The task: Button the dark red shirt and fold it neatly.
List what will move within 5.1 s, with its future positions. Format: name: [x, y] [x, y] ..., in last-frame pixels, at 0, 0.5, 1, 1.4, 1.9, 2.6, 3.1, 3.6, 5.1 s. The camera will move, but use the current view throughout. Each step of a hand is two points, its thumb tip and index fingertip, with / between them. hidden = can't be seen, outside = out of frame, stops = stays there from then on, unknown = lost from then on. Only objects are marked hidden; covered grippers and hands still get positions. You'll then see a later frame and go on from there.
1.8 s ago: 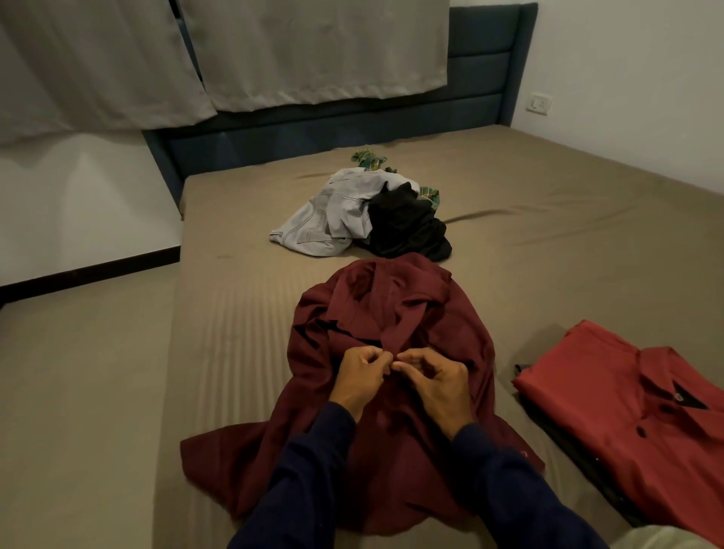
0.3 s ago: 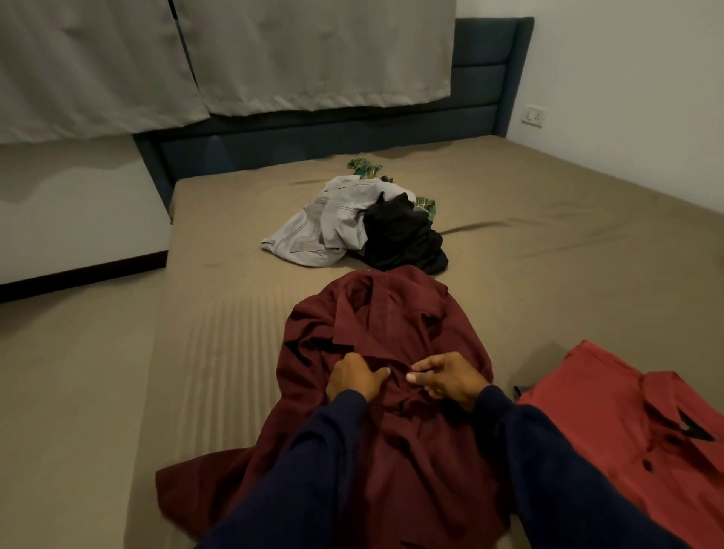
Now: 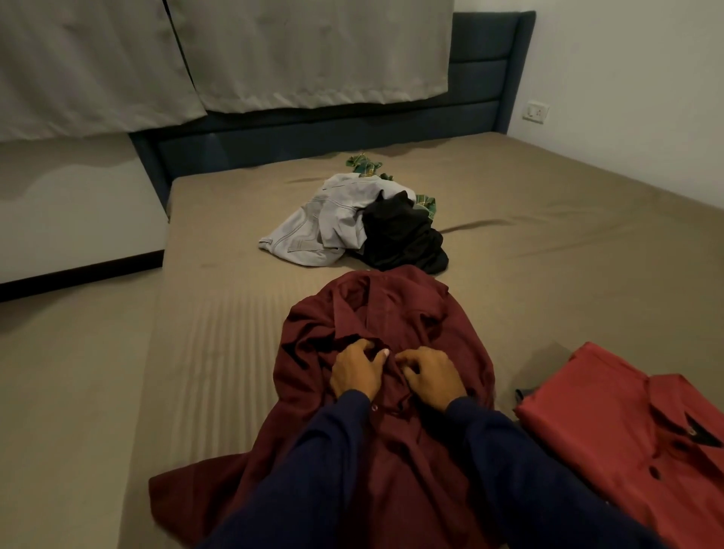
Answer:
left hand: [386, 348]/[371, 346] [382, 363]/[358, 312] [390, 351]/[377, 342] [390, 363]/[380, 347] [390, 361]/[384, 359] [396, 330]/[398, 336] [391, 342]/[397, 348] [395, 344]/[403, 353] [406, 364]/[411, 372]
right hand: [402, 364]/[395, 359] [400, 350]/[404, 356] [407, 373]/[416, 327] [441, 306]/[439, 315] [423, 374]/[440, 353] [412, 330]/[419, 340] [412, 353]/[404, 348] [400, 357]/[401, 351] [420, 349]/[406, 367]

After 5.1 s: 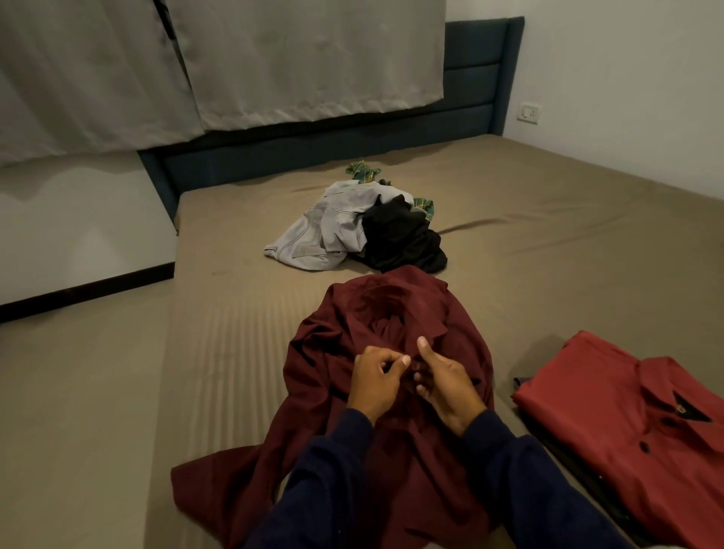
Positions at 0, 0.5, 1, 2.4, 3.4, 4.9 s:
left hand: [406, 356]/[411, 363] [378, 375]/[387, 359] [385, 299]/[383, 300] [403, 324]/[405, 316] [407, 328]/[410, 321] [383, 393]/[354, 384]
right hand: [418, 340]/[406, 358] [440, 327]/[460, 316] [428, 296]/[424, 292] [409, 318]/[409, 313] [416, 323]/[419, 331] [437, 380]/[435, 365]

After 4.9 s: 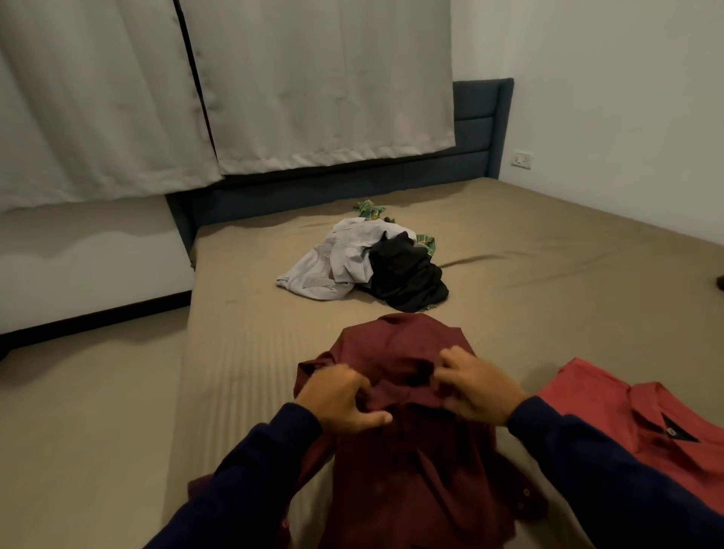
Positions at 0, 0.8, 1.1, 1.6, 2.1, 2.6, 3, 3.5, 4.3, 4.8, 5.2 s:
dark red button-up shirt: [407, 447] [406, 458] [407, 460] [398, 458] [398, 465] [394, 464] [403, 464] [404, 459] [395, 399] [425, 383] [410, 396]
left hand: [389, 411]/[362, 403] [356, 366]/[364, 369] [356, 349]/[376, 359] [360, 411]/[365, 422] [339, 366]/[349, 356] [389, 387]/[354, 344] [374, 404]/[388, 370] [368, 387]/[358, 358] [318, 312]/[338, 307] [415, 354]/[389, 327] [349, 315]/[336, 308]
right hand: [439, 400]/[438, 387] [424, 363]/[416, 385] [444, 337]/[423, 352] [438, 417]/[437, 441] [454, 370]/[432, 366] [432, 351]/[418, 336] [429, 405]/[396, 379] [448, 366]/[430, 344] [425, 290]/[416, 283] [420, 234]/[423, 220] [479, 280]/[483, 269]

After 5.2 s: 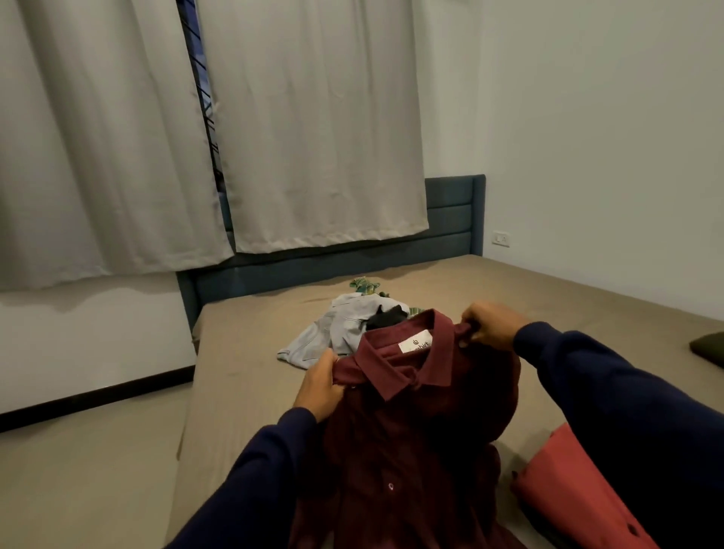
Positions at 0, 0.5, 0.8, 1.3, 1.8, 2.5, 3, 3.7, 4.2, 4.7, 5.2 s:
dark red button-up shirt: [409, 458] [378, 412] [369, 383] [367, 352] [354, 348] [342, 365] [349, 366] [346, 305] [339, 284] [285, 329] [357, 363]
left hand: [350, 381]/[339, 374] [273, 275]/[283, 265] [270, 238]/[270, 247] [259, 184]/[234, 197] [245, 215]/[240, 212] [207, 222]/[213, 238] [220, 261]/[219, 271] [183, 113]/[183, 114] [180, 83]/[162, 87] [248, 122]/[258, 121] [299, 193]/[294, 233]
right hand: [463, 345]/[466, 336] [443, 279]/[445, 275] [447, 237]/[451, 236] [435, 205]/[445, 184] [458, 194]/[445, 202] [450, 246]/[453, 221] [458, 212]/[451, 218] [461, 115]/[460, 116] [477, 93]/[483, 99] [350, 163]/[312, 129] [331, 193]/[338, 194]

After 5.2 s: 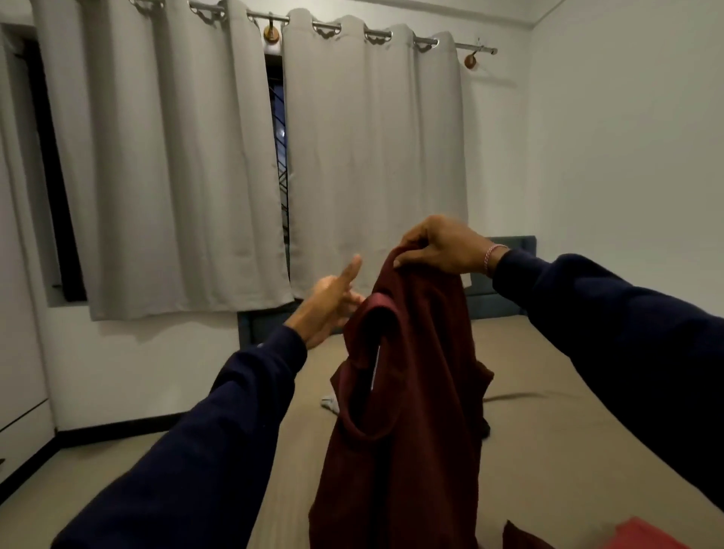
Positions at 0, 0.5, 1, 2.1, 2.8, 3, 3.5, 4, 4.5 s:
dark red button-up shirt: [407, 413] [414, 424] [375, 378] [360, 457] [349, 452] [340, 410] [353, 278] [357, 254] [343, 408]
left hand: [369, 261]/[360, 291] [336, 427]/[332, 429] [229, 252]/[243, 257] [246, 362]/[243, 377] [255, 383]/[251, 385] [229, 322]/[230, 320] [72, 80]/[109, 104] [150, 62]/[157, 88] [265, 338]/[260, 342]
right hand: [393, 260]/[398, 260] [423, 247]/[445, 253] [475, 218]/[481, 219] [425, 334]/[428, 350] [410, 348]/[402, 352] [427, 291]/[421, 295] [558, 105]/[540, 129] [525, 74]/[520, 101] [399, 321]/[404, 327]

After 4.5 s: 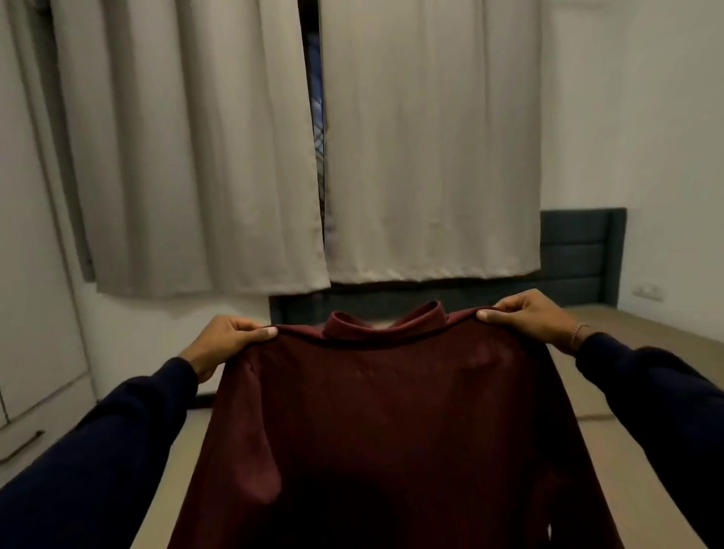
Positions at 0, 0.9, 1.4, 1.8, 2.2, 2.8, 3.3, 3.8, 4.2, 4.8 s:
dark red button-up shirt: [390, 447] outside outside outside outside outside outside outside outside outside
left hand: [278, 335]/[273, 340] [348, 438]/[345, 436] outside outside outside outside outside outside [532, 510]/[521, 515] [465, 476]/[460, 483]
right hand: [480, 318]/[486, 326] [450, 436]/[451, 423] outside outside outside outside outside outside outside outside

